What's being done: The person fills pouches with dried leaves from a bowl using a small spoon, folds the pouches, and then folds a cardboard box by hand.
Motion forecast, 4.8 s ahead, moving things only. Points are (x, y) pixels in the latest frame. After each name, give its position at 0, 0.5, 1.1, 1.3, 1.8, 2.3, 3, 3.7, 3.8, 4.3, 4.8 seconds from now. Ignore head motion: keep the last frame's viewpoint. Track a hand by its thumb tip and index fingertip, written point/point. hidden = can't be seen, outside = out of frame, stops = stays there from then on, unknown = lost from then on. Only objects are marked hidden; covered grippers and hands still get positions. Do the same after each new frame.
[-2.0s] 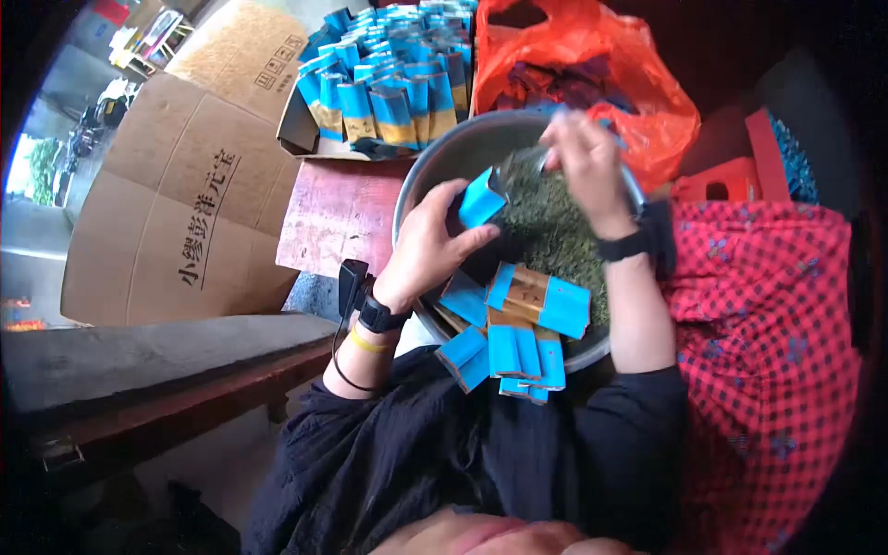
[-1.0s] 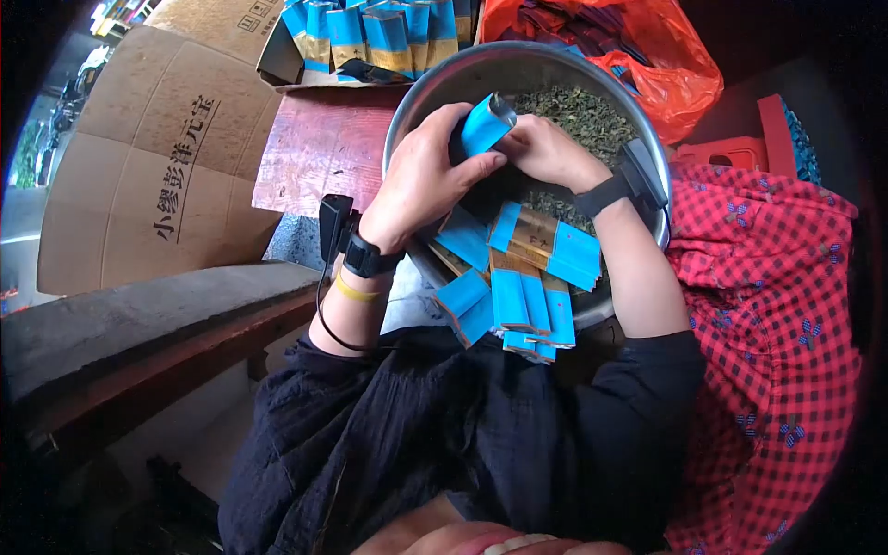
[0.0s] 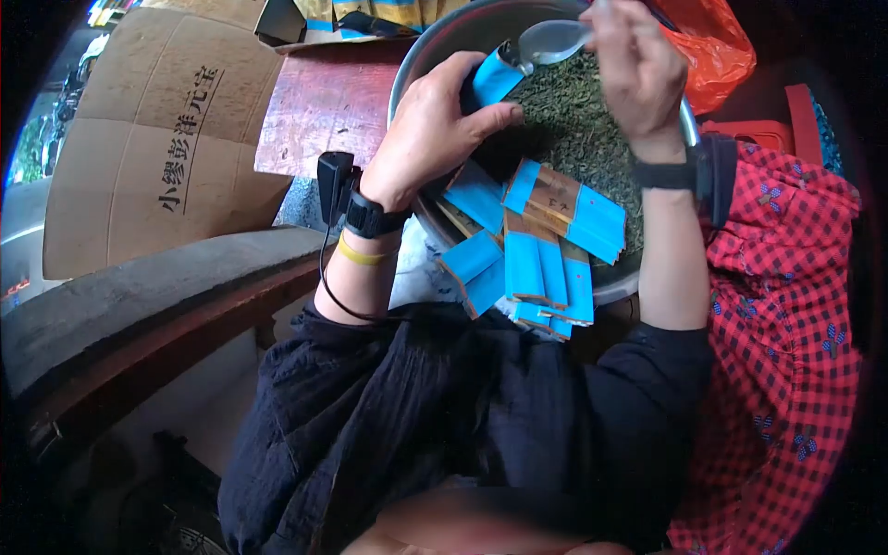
clear plastic spoon: (562, 39) (518, 88) (527, 46) (538, 48) (560, 38) hidden hidden hidden hidden hidden (525, 86)
blue and gold pouch: (497, 76) (491, 72) (499, 78) (508, 81) (505, 82) (493, 80) (505, 101) (504, 90) (493, 81) (499, 71) (317, 18)
left hand: (515, 113)/(492, 66) (517, 106)/(488, 63) (519, 113)/(489, 57) (522, 121)/(493, 66) (516, 121)/(488, 66) (491, 111)/(486, 63) (503, 131)/(506, 93) (510, 117)/(505, 102) (507, 112)/(501, 97) (477, 82)/(479, 76) (316, 37)/(317, 29)
right hand: (595, 13)/(591, 19) (515, 66)/(517, 78) (555, 25)/(556, 26) (559, 21)/(562, 30) outside/(586, 20) (527, 81)/(526, 65) (499, 127)/(490, 101) (515, 94)/(516, 85) (514, 91)/(525, 85) (523, 34)/(506, 25) (542, 37)/(528, 33)

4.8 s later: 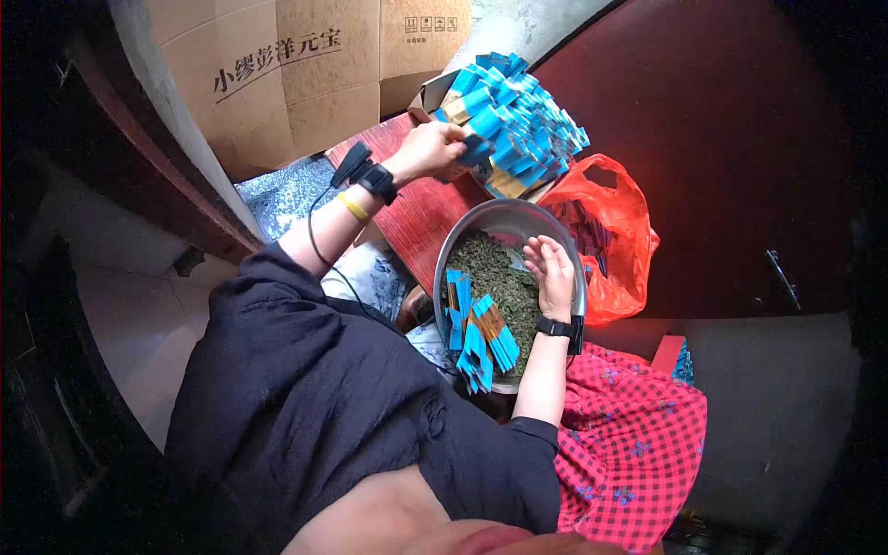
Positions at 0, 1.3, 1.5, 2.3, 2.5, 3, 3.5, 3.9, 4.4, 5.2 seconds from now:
left hand: (463, 144)/(463, 138) (559, 497)/(610, 476) (556, 494)/(599, 478) (564, 484)/(598, 478) (570, 481)/(600, 474) (570, 483)/(603, 480) (571, 493)/(604, 488) (607, 495)/(623, 491) (708, 477)/(676, 477) (469, 301)/(478, 285)
right hand: (548, 246)/(541, 238) (524, 251)/(516, 245) (523, 251)/(515, 245) (520, 253)/(511, 247) (520, 254)/(511, 247) (518, 254)/(510, 247) (517, 252)/(508, 247) (516, 255)/(506, 248) (511, 252)/(502, 248) (512, 289)/(507, 287)

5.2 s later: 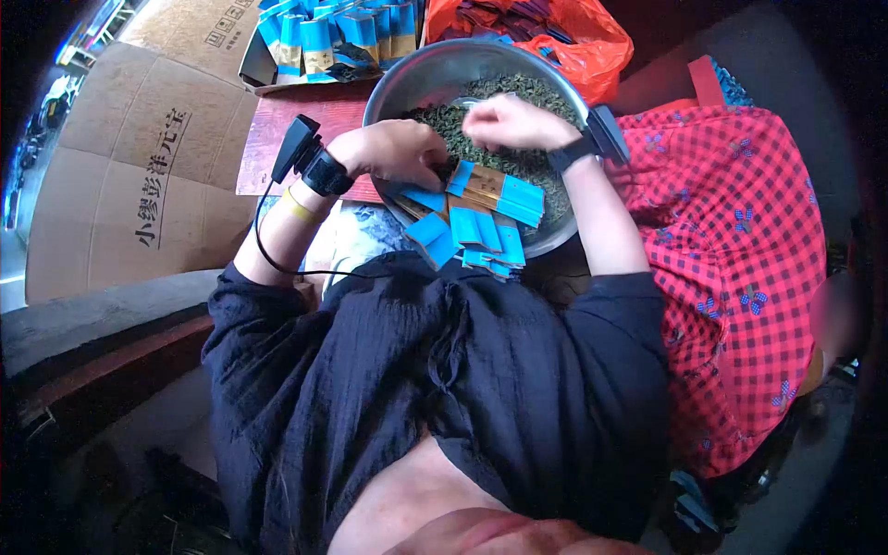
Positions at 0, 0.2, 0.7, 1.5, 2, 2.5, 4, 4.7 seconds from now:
small bunch of blue and gold pouches: hidden hidden hidden hidden (471, 170) (509, 149) (457, 133) (455, 105)
stack of flat blue and gold pouches: (480, 211) (480, 213) (475, 213) (514, 200) (524, 204) (511, 207) (490, 221) (490, 221)
left hand: (433, 191)/(436, 165) (467, 196)/(469, 161) (395, 231)/(434, 161) (502, 185)/(519, 146) (448, 157)/(466, 142) (482, 149)/(493, 145) (456, 87)/(473, 87) (445, 120)/(451, 110)
right hand: (473, 138)/(469, 138) (504, 183)/(504, 172) (531, 240)/(508, 191) (521, 191)/(523, 185) (532, 196)/(531, 186) (535, 203)/(534, 167) (503, 172)/(485, 148) (517, 152)/(509, 145)

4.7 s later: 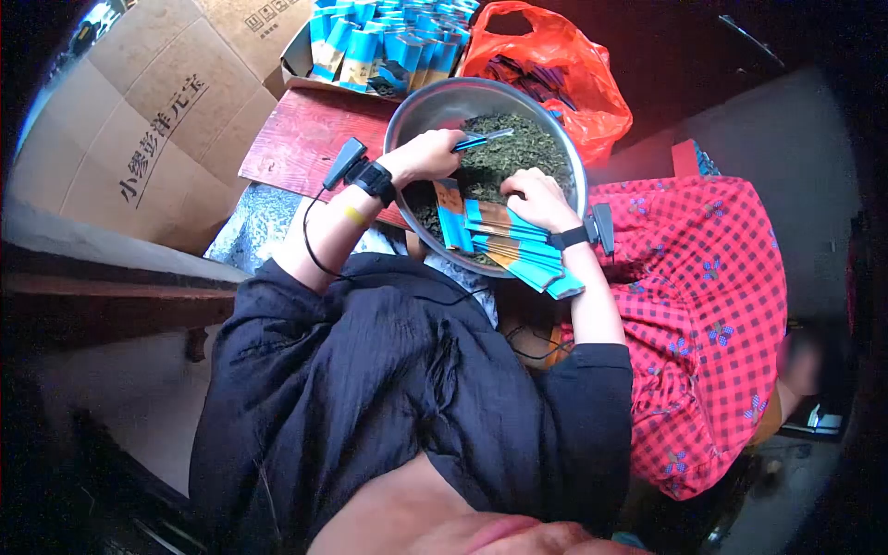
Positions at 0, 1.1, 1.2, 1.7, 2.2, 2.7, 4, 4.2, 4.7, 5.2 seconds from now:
clear plastic spoon: (499, 133) (463, 116) (463, 116) (502, 128) (517, 135) (504, 188) (500, 142) (499, 137) (516, 135) (509, 142)
small bunch of blue and gold pouches: (472, 143) (476, 157) (477, 148) (465, 124) (486, 166) (455, 134) (481, 151) (464, 132) (471, 144) (479, 151)
left hand: (460, 154)/(466, 147) (462, 170)/(468, 160) (459, 163)/(463, 150) (455, 140)/(447, 127) (476, 183)/(469, 168) (449, 153)/(443, 144) (474, 166)/(475, 144) (463, 151)/(455, 127) (472, 174)/(459, 126) (479, 183)/(464, 134)
right hand: (514, 198)/(508, 191) (488, 125)/(485, 114) (495, 115)/(492, 110) (518, 137)/(517, 131) (533, 131)/(529, 131) (518, 193)/(526, 194) (492, 139)/(491, 143) (508, 129)/(505, 131) (545, 135)/(534, 137) (513, 146)/(508, 144)

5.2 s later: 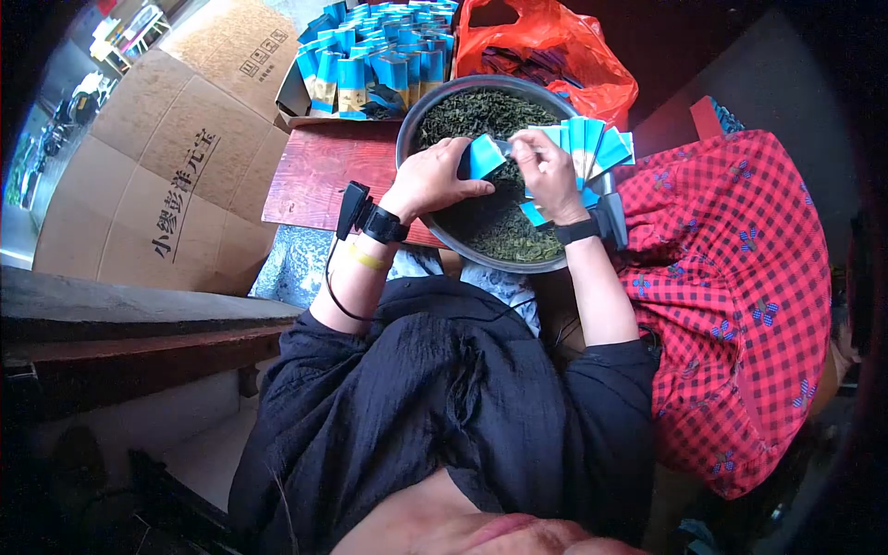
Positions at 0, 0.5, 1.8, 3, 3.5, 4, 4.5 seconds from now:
clear plastic spoon: (506, 144) (508, 160) (497, 142) (510, 131) (500, 128) (512, 152) (515, 134)
left hand: (490, 190)/(467, 142) (482, 171)/(456, 134) stops
right hand: (517, 144)/(512, 143) (525, 146)/(525, 149) (517, 144)/(517, 139) (535, 132)/(528, 129) (520, 143)/(519, 135) (522, 145)/(527, 145) (534, 129)/(526, 135)

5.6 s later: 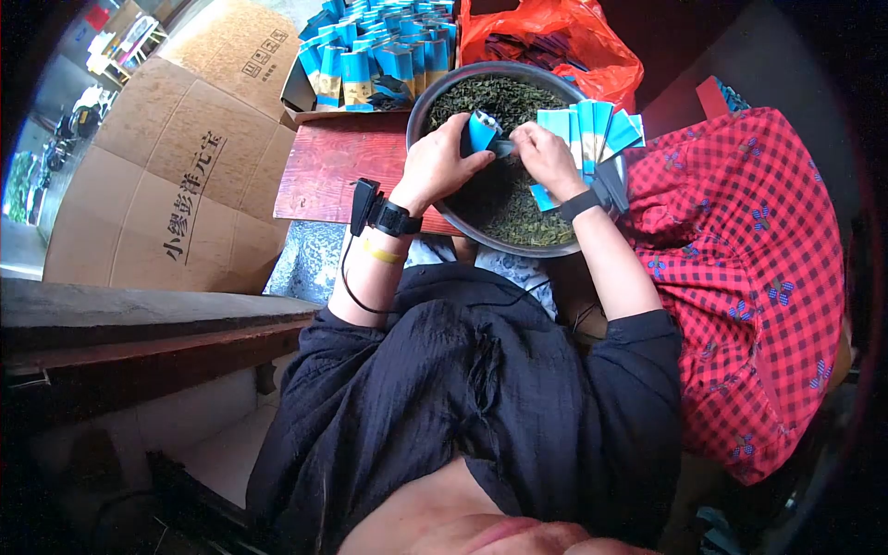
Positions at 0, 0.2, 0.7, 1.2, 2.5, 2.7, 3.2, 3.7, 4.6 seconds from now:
clear plastic spoon: (506, 146) (511, 126) (502, 115) (504, 145) (509, 116) (510, 152) (511, 125) (502, 118) (516, 118)
right hand: (516, 131)/(516, 135) (533, 114)/(528, 120) (526, 127)/(523, 119) (514, 137)/(515, 138) (533, 127)/(532, 119) (523, 135)/(528, 139) (532, 115)/(524, 119) (529, 125)/(528, 117) (543, 122)/(542, 115)

